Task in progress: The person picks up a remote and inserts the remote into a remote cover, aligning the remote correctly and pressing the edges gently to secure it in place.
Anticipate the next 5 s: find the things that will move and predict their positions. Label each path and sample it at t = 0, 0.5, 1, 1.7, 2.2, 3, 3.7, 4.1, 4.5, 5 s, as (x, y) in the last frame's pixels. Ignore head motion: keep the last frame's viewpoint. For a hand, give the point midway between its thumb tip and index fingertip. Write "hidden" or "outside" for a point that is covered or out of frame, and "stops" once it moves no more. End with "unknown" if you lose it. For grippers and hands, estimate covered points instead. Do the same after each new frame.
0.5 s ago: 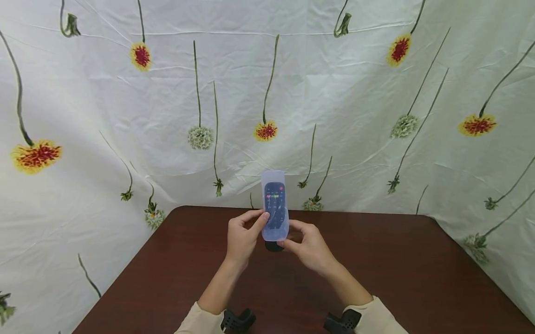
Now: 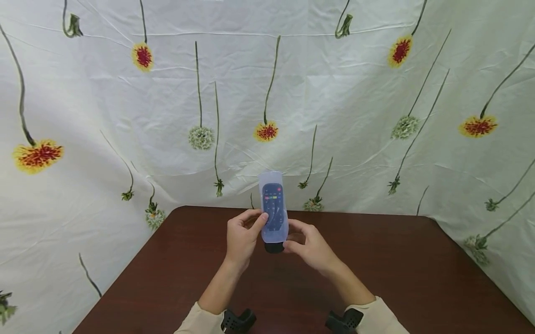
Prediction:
black remote control: (273, 216) (283, 222) (301, 207) (298, 205) (297, 205) (289, 199) (271, 212) stops
translucent remote cover: (273, 207) (283, 213) (302, 199) (300, 198) (299, 198) (290, 191) (271, 204) (271, 208) stops
left hand: (257, 213) (268, 218) (281, 232) (283, 233) (282, 233) (276, 229) (252, 205) (254, 207) (256, 209) (258, 211)
right hand: (270, 230) (278, 219) (295, 207) (295, 207) (292, 208) (279, 222) (268, 234) (262, 239) stops

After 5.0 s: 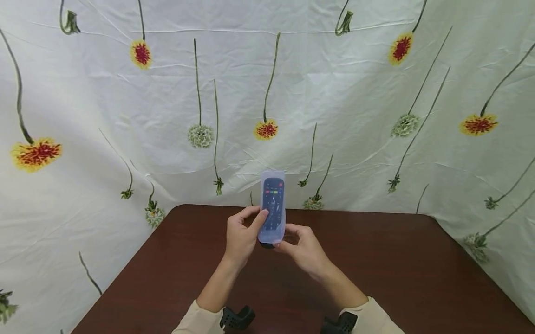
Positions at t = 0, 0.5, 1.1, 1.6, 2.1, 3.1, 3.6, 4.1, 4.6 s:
black remote control: (272, 212) (272, 212) (290, 214) (302, 206) (301, 204) (299, 204) (292, 198) (290, 197) (281, 202)
translucent remote cover: (273, 207) (272, 208) (290, 211) (302, 202) (302, 200) (299, 202) (293, 195) (290, 194) (281, 200)
left hand: (257, 209) (258, 210) (274, 219) (285, 236) (284, 234) (281, 234) (278, 228) (276, 229) (256, 206)
right hand: (261, 235) (276, 219) (285, 214) (296, 206) (297, 212) (294, 215) (281, 220) (279, 221) (271, 227)

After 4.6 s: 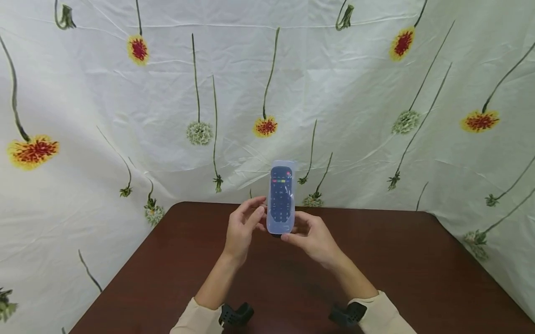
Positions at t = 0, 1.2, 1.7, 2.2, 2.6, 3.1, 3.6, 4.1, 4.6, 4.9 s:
black remote control: (281, 199) (269, 207) (267, 207) (282, 217) (287, 218) (299, 207) stops
translucent remote cover: (281, 198) (269, 205) (267, 206) (282, 216) (287, 217) (299, 206) stops
left hand: (255, 204) (254, 206) (253, 205) (268, 214) (271, 216) (275, 222) (284, 232) stops
right hand: (270, 225) (262, 232) (271, 223) (281, 212) (280, 215) (294, 204) (297, 203) (296, 203) (290, 207) (292, 206)

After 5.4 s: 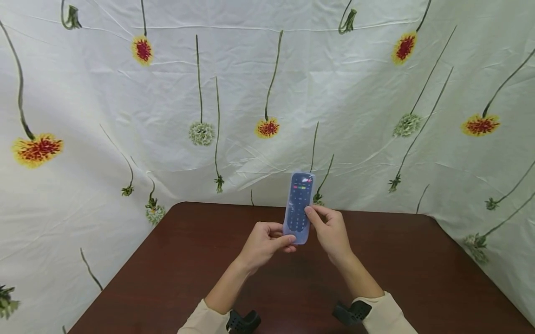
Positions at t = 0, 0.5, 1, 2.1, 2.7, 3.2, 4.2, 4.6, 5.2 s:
black remote control: (298, 208) (299, 208) (300, 207) (300, 210) (300, 211) (294, 217) (292, 225) stops
translucent remote cover: (298, 208) (299, 208) (300, 207) (300, 210) (300, 211) (294, 217) stops
left hand: (285, 236) (285, 236) (284, 234) (284, 236) (274, 222) (276, 220) (276, 226) stops
right hand: (294, 207) (294, 208) (293, 208) (291, 212) (293, 213) (288, 217) (285, 221) (287, 221) (291, 217)

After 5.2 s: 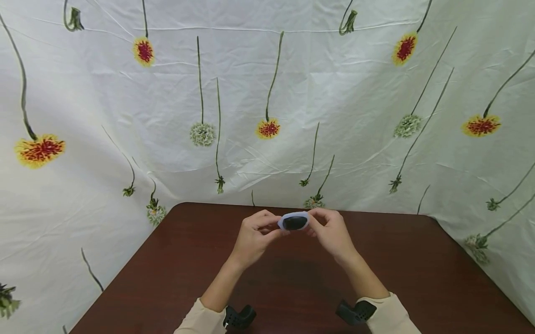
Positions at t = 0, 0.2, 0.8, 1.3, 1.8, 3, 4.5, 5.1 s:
translucent remote cover: (294, 221) (293, 221) (292, 230) (294, 233) (294, 235) (294, 234) (290, 235) (287, 233)
left hand: (278, 227) (278, 227) (279, 229) (279, 229) (271, 214) stops
right hand: (292, 217) (292, 216) (288, 221) (284, 220) (283, 222) (282, 221) (279, 220) (286, 219)

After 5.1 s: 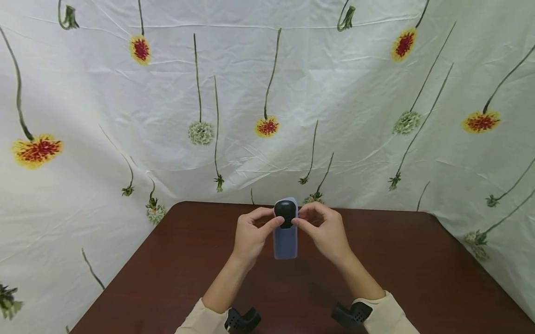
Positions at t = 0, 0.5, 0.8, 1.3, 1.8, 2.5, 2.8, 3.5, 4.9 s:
black remote control: (286, 226) (286, 227) (290, 226) (292, 226) (289, 227) (292, 225) (290, 224) (289, 223) (289, 213)
translucent remote cover: (286, 231) (285, 233) (291, 231) (293, 231) (290, 231) (293, 230) (291, 230) (292, 226) (293, 213)
left hand: (272, 215) (276, 216) (278, 216) (278, 214) (277, 215) (279, 218) (277, 216) (269, 213) (262, 207)
right hand: (285, 217) (288, 220) (289, 218) (292, 213) (287, 216) (291, 215) (288, 213) (277, 224) (279, 220)

